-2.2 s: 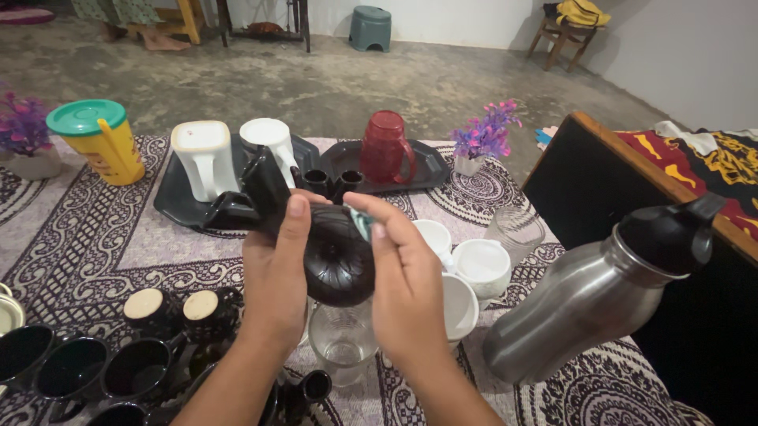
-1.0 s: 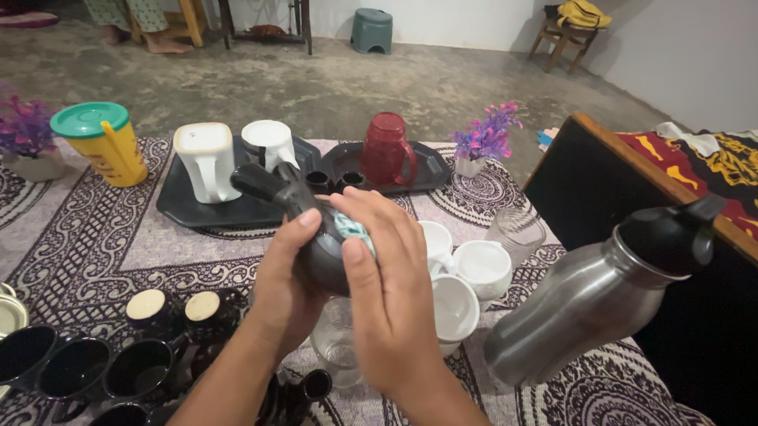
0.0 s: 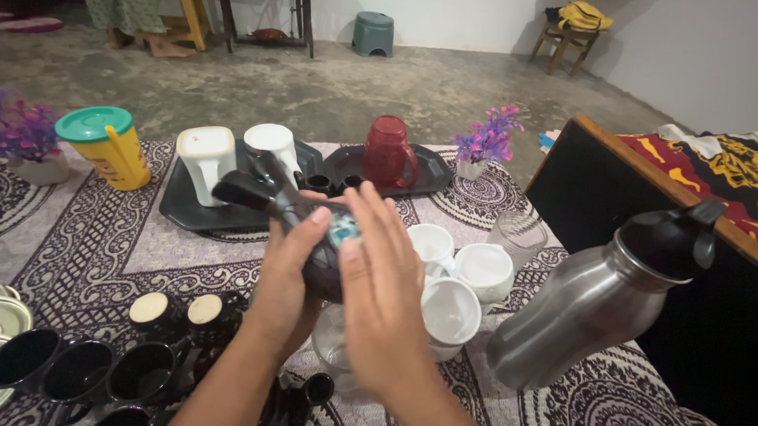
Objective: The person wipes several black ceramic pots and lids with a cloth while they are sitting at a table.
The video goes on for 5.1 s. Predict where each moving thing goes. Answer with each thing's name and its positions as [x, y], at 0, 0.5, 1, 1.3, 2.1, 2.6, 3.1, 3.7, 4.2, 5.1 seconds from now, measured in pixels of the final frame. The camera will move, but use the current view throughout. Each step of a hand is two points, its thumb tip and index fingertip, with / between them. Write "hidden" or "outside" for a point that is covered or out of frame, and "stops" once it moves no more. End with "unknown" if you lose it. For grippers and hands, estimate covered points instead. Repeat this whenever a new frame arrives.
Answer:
black double-necked ceramic vase: [317, 246] [339, 247] [341, 250] [339, 248] [340, 249] [320, 242] [323, 246] [309, 233] [336, 231] [333, 215]
blue and white cloth: [341, 227] [378, 210] [377, 211] [377, 211] [378, 210] [351, 221] [354, 219] [374, 215] [403, 220] [354, 232]
left hand: [318, 217]/[318, 200] [339, 229]/[339, 206] [337, 230]/[339, 207] [337, 227]/[337, 205] [338, 228]/[338, 206] [317, 214]/[319, 199] [317, 223]/[325, 203] [280, 211]/[309, 200] [301, 204]/[323, 194] [330, 220]/[339, 203]
right hand: [354, 245]/[354, 198] [405, 222]/[382, 197] [404, 224]/[373, 203] [402, 223]/[372, 204] [405, 225]/[409, 185] [359, 244]/[356, 208] [370, 238]/[365, 197] [363, 232]/[360, 210] [371, 231]/[375, 202] [349, 265]/[365, 207]

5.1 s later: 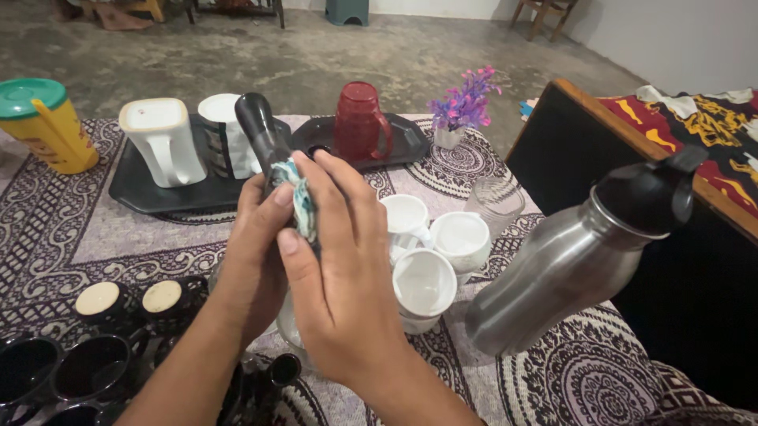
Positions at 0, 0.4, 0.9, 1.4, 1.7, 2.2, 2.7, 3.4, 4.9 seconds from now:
black double-necked ceramic vase: [278, 183] [293, 216] [267, 161] [292, 214] [279, 218] [267, 212] [289, 208] [331, 208] [308, 198]
blue and white cloth: [296, 199] [314, 182] [285, 194] [299, 174] [287, 190] [274, 203] [329, 174] [372, 180] [379, 207]
left hand: [278, 190]/[293, 172] [283, 197]/[295, 173] [260, 181]/[301, 192] [272, 208]/[302, 175] [263, 207]/[296, 191] [257, 201]/[295, 181] [241, 196]/[296, 175] [312, 217]/[339, 176] [289, 206]/[293, 175]
right hand: [291, 237]/[309, 170] [347, 195]/[321, 157] [281, 243]/[310, 168] [326, 198]/[320, 152] [292, 228]/[305, 155] [275, 237]/[276, 162] [346, 196]/[331, 160] [367, 201]/[370, 162] [343, 224]/[331, 201]

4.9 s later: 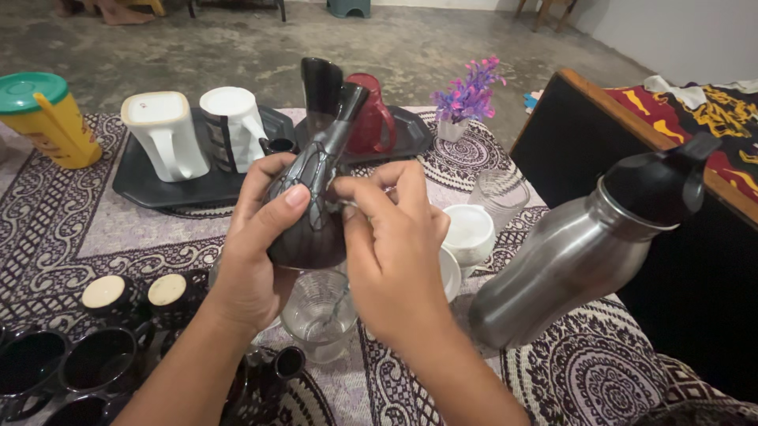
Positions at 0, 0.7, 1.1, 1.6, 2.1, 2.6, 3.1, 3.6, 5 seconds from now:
blue and white cloth: [385, 195] [351, 281] [359, 278] [366, 273] [358, 272] [356, 274] [364, 216] [356, 268] [349, 271]
left hand: [295, 195]/[299, 164] [288, 192]/[303, 175] [307, 201]/[322, 184] [306, 198]/[314, 187] [292, 188]/[311, 171] [291, 190]/[312, 171] [296, 190]/[317, 175] [294, 190]/[304, 185] [297, 187]/[293, 180]
right hand: [349, 212]/[337, 189] [335, 211]/[330, 194] [343, 204]/[363, 185] [342, 204]/[362, 194] [339, 213]/[333, 193] [340, 207]/[345, 186] [342, 209]/[340, 197] [344, 204]/[357, 185] [341, 211]/[346, 222]

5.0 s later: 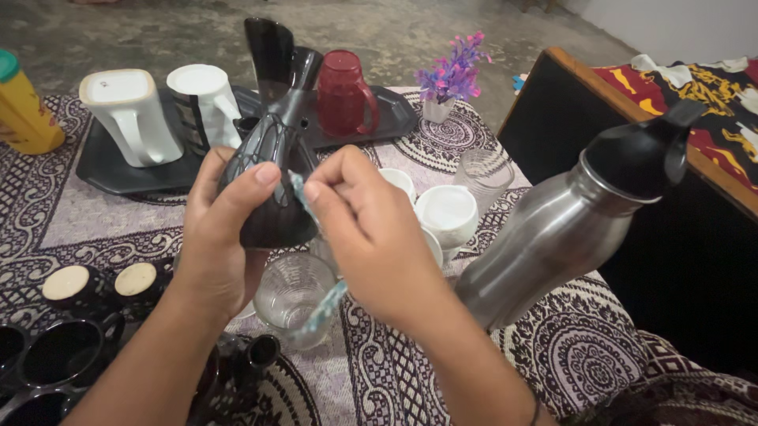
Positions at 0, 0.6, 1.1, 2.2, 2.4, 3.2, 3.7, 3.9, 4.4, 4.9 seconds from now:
black double-necked ceramic vase: [274, 161] [268, 154] [266, 156] [267, 152] [274, 157] [246, 169] [257, 167] [289, 161] [282, 160] [265, 151]
blue and white cloth: [320, 254] [283, 175] [332, 220] [306, 250] [307, 250] [283, 262] [280, 273] [303, 267] [304, 281] [327, 254]
left hand: [263, 166]/[261, 160] [248, 159]/[269, 147] [224, 153]/[256, 133] [295, 188]/[237, 106] [300, 198]/[258, 111] [267, 190]/[220, 108] [282, 195]/[243, 115] [311, 210]/[258, 111] [323, 220]/[274, 118] [306, 204]/[259, 114]
right hand: [309, 191]/[316, 203] [307, 183]/[299, 171] [323, 220]/[324, 195] [313, 183]/[278, 198] [326, 181]/[292, 189] [319, 182]/[282, 187] [333, 182]/[286, 197] [351, 175]/[295, 192] [347, 162]/[292, 196] [337, 169]/[295, 210]

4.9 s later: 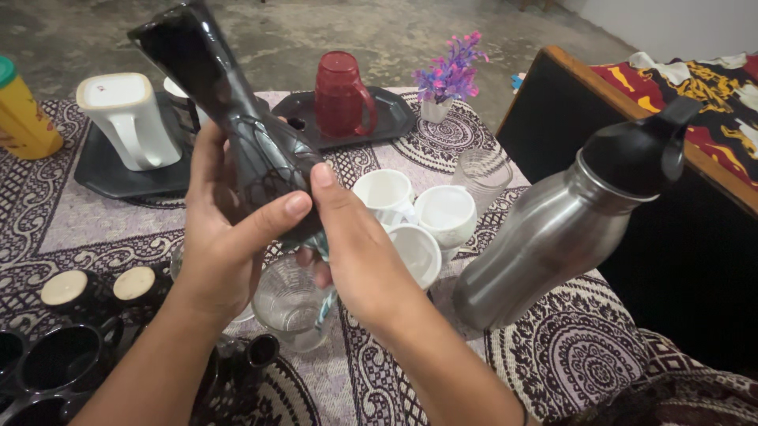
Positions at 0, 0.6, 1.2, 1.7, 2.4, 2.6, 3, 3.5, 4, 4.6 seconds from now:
black double-necked ceramic vase: [258, 151] [265, 157] [291, 169] [299, 173] [309, 170] [313, 176] [302, 171] [310, 181] [317, 179] [336, 189]
blue and white cloth: [322, 254] [346, 190] [336, 158] [335, 173] [349, 170] [363, 178] [343, 171] [388, 144] [385, 118] [400, 106]
left hand: [300, 204]/[251, 114] [298, 201]/[250, 111] [335, 232]/[293, 124] [350, 249]/[298, 123] [353, 257]/[306, 126] [352, 261]/[309, 136] [350, 250]/[298, 131] [353, 258]/[312, 133] [359, 257]/[312, 134] [366, 266]/[334, 135]
right hand: [330, 169]/[290, 210] [315, 182]/[313, 170] [357, 164]/[349, 99] [337, 163]/[336, 126] [347, 141]/[383, 38] [348, 177]/[421, 66] [336, 154]/[353, 140] [398, 134]/[427, 77] [352, 151]/[383, 77] [399, 141]/[381, 111]

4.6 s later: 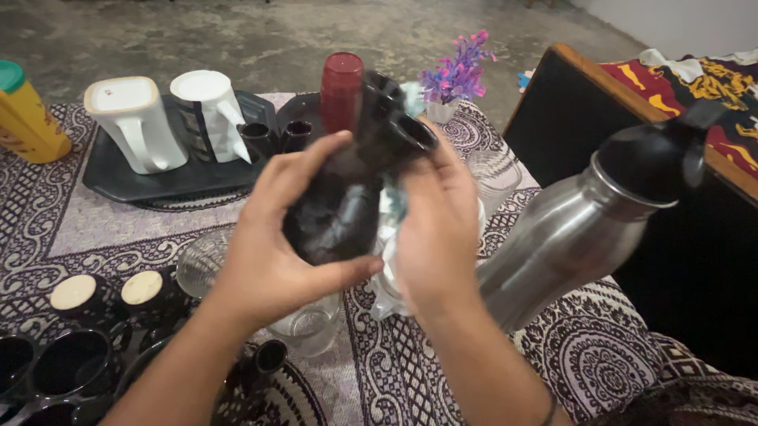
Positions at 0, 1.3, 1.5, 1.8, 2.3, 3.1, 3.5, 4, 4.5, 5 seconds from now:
black double-necked ceramic vase: [343, 193] [359, 203] [356, 203] [356, 198] [341, 196] [353, 210] [317, 178] [234, 152] [119, 169] [166, 202]
blue and white cloth: [409, 106] [421, 117] [412, 109] [441, 93] [391, 121] [426, 133] [411, 177] [398, 194] [392, 199] [387, 204]
left hand: [375, 272]/[341, 137] [376, 282]/[360, 144] [376, 277]/[358, 149] [379, 276]/[360, 148] [373, 267]/[341, 146] [375, 281]/[354, 162] [361, 248]/[305, 139] [300, 198]/[202, 109] [194, 186]/[91, 119] [224, 223]/[148, 171]
right hand: [408, 143]/[390, 112] [460, 123]/[416, 90] [425, 155]/[385, 144] [443, 143]/[409, 128] [385, 146]/[397, 118] [453, 118]/[450, 148] [441, 134]/[427, 138] [413, 152]/[408, 155] [404, 159]/[396, 157] [399, 162]/[391, 161]

